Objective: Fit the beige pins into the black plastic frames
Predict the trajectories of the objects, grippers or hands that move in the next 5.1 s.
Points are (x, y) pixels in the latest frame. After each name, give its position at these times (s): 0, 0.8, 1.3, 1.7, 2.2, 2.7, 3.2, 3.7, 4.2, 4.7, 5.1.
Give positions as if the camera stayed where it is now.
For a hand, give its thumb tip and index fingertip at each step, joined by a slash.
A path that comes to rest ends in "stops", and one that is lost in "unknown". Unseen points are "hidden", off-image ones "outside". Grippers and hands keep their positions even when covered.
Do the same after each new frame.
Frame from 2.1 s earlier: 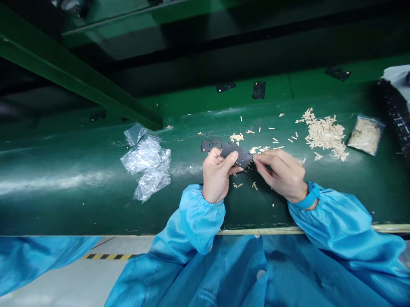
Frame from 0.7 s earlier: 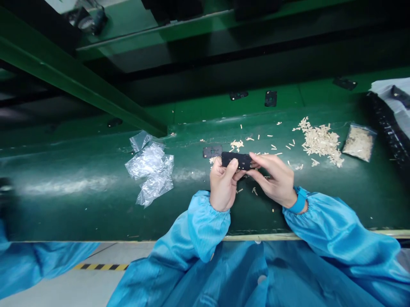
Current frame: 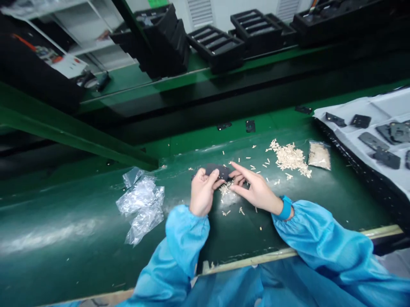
black plastic frame: (218, 172) (227, 121) (215, 135) stops
black plastic frame: (224, 125) (206, 155) (192, 176) (186, 178) stops
black plastic frame: (250, 126) (251, 120) (228, 168) stops
left hand: (218, 167)/(213, 170) (224, 125)/(225, 126) (187, 181)/(190, 171) (221, 184)/(225, 174) (242, 192)/(249, 187) (242, 193)/(249, 190) (251, 198)/(254, 200) (232, 184)/(228, 176) (238, 189)/(227, 179) (236, 185)/(229, 182) (236, 187)/(232, 182)
right hand: (234, 184)/(231, 164) (257, 125)/(255, 124) (240, 174)/(234, 167) (272, 221)/(270, 220) (262, 224)/(264, 227) (268, 224)/(263, 230) (254, 206)/(252, 204) (235, 182)/(228, 181) (233, 186)/(235, 184) (236, 188)/(238, 188) (234, 185)/(237, 187)

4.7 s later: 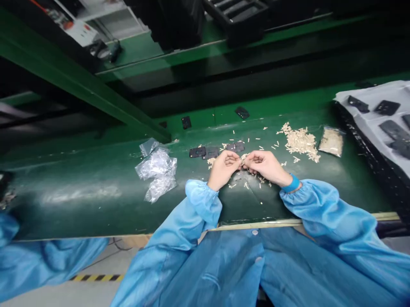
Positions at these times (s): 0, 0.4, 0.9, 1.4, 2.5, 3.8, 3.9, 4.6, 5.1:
black plastic frame: (186, 123) (186, 123) (186, 123) (186, 123) (186, 123) (212, 115) (215, 114) (237, 156) (233, 158)
left hand: (245, 161)/(237, 158) (244, 163)/(241, 159) (242, 163)/(241, 158) (241, 162)/(242, 155) (240, 161)/(238, 152) (220, 119)/(214, 120) (223, 114)/(215, 117) (240, 152)/(233, 151) (237, 158)/(230, 157)
right hand: (244, 163)/(246, 164) (242, 160)/(245, 164) (242, 162)/(245, 165) (248, 163)/(248, 162) (256, 156)/(251, 156) (251, 157)/(256, 159) (252, 156)/(256, 158) (252, 163)/(253, 162) (248, 167)/(251, 168)

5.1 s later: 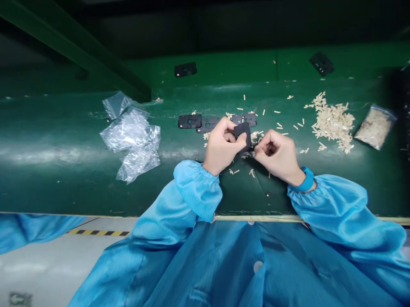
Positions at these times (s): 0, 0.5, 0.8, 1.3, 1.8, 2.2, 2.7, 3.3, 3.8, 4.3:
black plastic frame: (243, 137) (240, 137) (239, 136) (238, 136) (238, 135) (239, 135) (239, 135) (242, 135) (251, 133) (261, 131)
left hand: (245, 137)/(236, 135) (244, 136)/(236, 135) (244, 137)/(236, 136) (245, 137)/(235, 135) (245, 136)/(235, 134) (245, 137)/(237, 136) (246, 137)/(237, 136) (250, 137)/(236, 136) (253, 135)/(234, 135) (249, 134)/(233, 135)

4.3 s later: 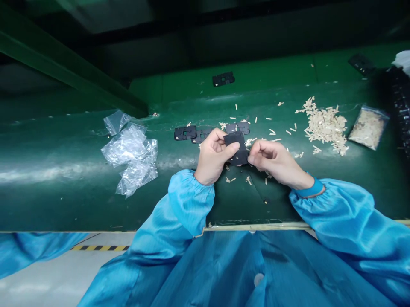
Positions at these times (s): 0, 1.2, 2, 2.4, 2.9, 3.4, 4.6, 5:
black plastic frame: (236, 148) (232, 141) (235, 143) (238, 146) (238, 149) (230, 143) (222, 144) (216, 139)
left hand: (240, 143)/(226, 144) (235, 137)/(224, 137) (235, 138)/(224, 142) (238, 140)/(228, 144) (240, 142)/(234, 147) (233, 138)/(223, 144) (225, 136)/(216, 143) (217, 133)/(210, 141)
right hand: (246, 159)/(256, 162) (255, 144)/(254, 155) (248, 156)/(253, 161) (257, 145)/(256, 154) (255, 156)/(252, 157) (246, 158)/(248, 154) (246, 162)/(241, 140) (235, 175)/(231, 147)

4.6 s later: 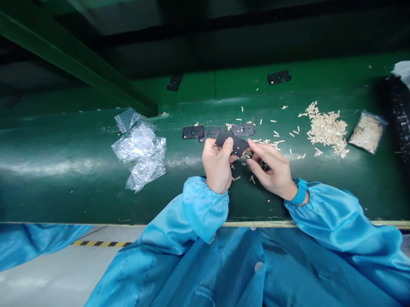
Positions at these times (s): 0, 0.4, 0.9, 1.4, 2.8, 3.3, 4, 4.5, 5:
black plastic frame: (232, 143) (227, 139) (256, 76) stops
black plastic frame: (174, 83) (174, 83) (182, 79) (187, 76) (254, 174) (227, 145) (233, 146) (233, 146) (230, 144)
left hand: (233, 136)/(223, 143) (225, 133)/(218, 140) (203, 80)/(197, 71) (188, 74)/(185, 76) (266, 170)/(263, 165) (248, 150)/(238, 145) (245, 153)/(238, 148) (245, 152)/(238, 149) (240, 149)/(234, 144)
right hand: (251, 161)/(248, 141) (240, 173)/(238, 146) (263, 153)/(261, 134) (292, 147)/(284, 142) (275, 180)/(269, 176) (255, 151)/(251, 147) (249, 160)/(253, 159) (248, 158)/(252, 157) (252, 157)/(255, 155)

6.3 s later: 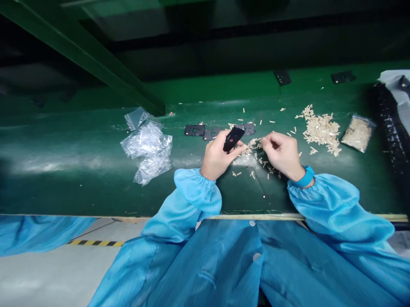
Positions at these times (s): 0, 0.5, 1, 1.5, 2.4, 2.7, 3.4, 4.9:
black plastic frame: (233, 139) (234, 141) (232, 136) (240, 143) stops
left hand: (245, 148)/(237, 134) (249, 161)/(239, 134) (242, 144)/(238, 133) (243, 145)/(240, 142) (244, 148)/(241, 146) (245, 148)/(242, 146) (246, 147)/(241, 145) (242, 149)/(237, 148)
right hand: (260, 141)/(262, 148) (251, 158)/(253, 163) (253, 156)/(258, 156) (253, 157)/(257, 156) (251, 158)/(255, 156) (251, 158)/(255, 156) (251, 155)/(256, 155) (250, 158)/(253, 157)

